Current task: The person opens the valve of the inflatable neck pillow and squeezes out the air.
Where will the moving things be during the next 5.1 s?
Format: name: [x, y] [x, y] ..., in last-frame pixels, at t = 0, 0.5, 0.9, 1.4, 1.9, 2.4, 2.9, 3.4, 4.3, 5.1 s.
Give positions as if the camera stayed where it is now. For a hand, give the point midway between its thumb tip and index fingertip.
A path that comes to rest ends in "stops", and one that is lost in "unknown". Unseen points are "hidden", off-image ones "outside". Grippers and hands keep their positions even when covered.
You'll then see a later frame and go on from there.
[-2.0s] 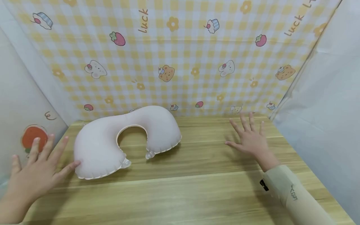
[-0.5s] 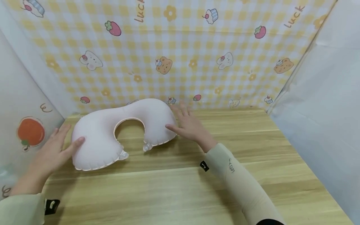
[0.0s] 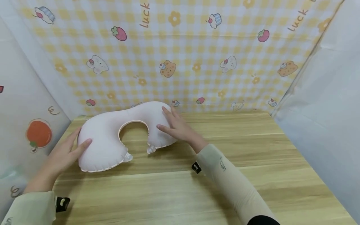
pale pink inflatable neck pillow: [130, 114] [131, 114] [134, 113] [138, 113] [143, 113] [147, 114] [152, 116] [156, 116] [165, 123] [177, 129]
left hand: [81, 133] [83, 133] [87, 134] [92, 135] [97, 136] [101, 138] [105, 141] [110, 143] unknown

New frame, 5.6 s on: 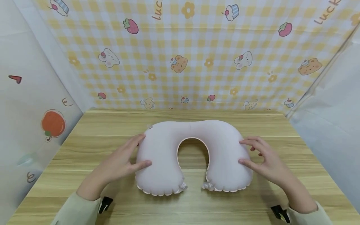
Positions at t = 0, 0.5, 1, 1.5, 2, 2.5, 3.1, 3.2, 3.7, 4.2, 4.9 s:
pale pink inflatable neck pillow: [192, 129] [193, 130] [188, 130] [188, 130] [188, 130] [188, 130] [182, 134] [182, 135] [179, 136] stops
left hand: [145, 148] [146, 147] [141, 128] [151, 119] [152, 123] [148, 126] [144, 127] [144, 127] [143, 128] [142, 129] [140, 132]
right hand: [239, 153] [242, 143] [225, 121] [201, 110] [173, 110] [155, 121] [153, 129] [152, 129] stops

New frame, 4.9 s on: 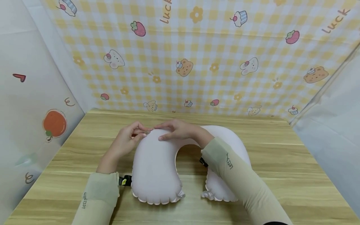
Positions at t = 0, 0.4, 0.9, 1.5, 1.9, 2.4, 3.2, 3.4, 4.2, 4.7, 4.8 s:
pale pink inflatable neck pillow: [184, 142] [183, 142] [184, 142] [183, 143] [182, 144] [182, 145] [181, 147] [181, 147] [181, 150] [192, 140] [192, 140]
left hand: [144, 135] [142, 135] [141, 135] [147, 135] [148, 137] [148, 138] [149, 140] [149, 141] [141, 143] [144, 150] [145, 151]
right hand: [154, 134] [153, 134] [154, 134] [154, 136] [154, 137] [154, 138] [154, 141] [154, 141] [157, 140] [152, 147] [152, 147]

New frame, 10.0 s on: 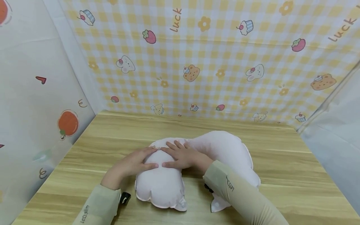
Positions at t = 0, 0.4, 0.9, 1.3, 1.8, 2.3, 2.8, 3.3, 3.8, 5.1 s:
left hand: [155, 158] [155, 158] [155, 159] [153, 160] [152, 167] [152, 167] [153, 167] [153, 167] [153, 168] [152, 171]

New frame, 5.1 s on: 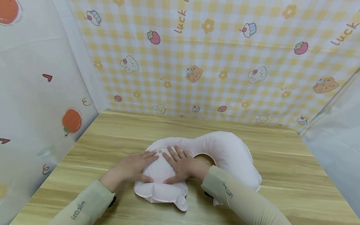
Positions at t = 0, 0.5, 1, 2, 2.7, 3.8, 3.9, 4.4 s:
left hand: [153, 169] [152, 164] [154, 158] unknown
right hand: [160, 168] [162, 158] [160, 152] [160, 156] [162, 158] [168, 169] [167, 171] [165, 174]

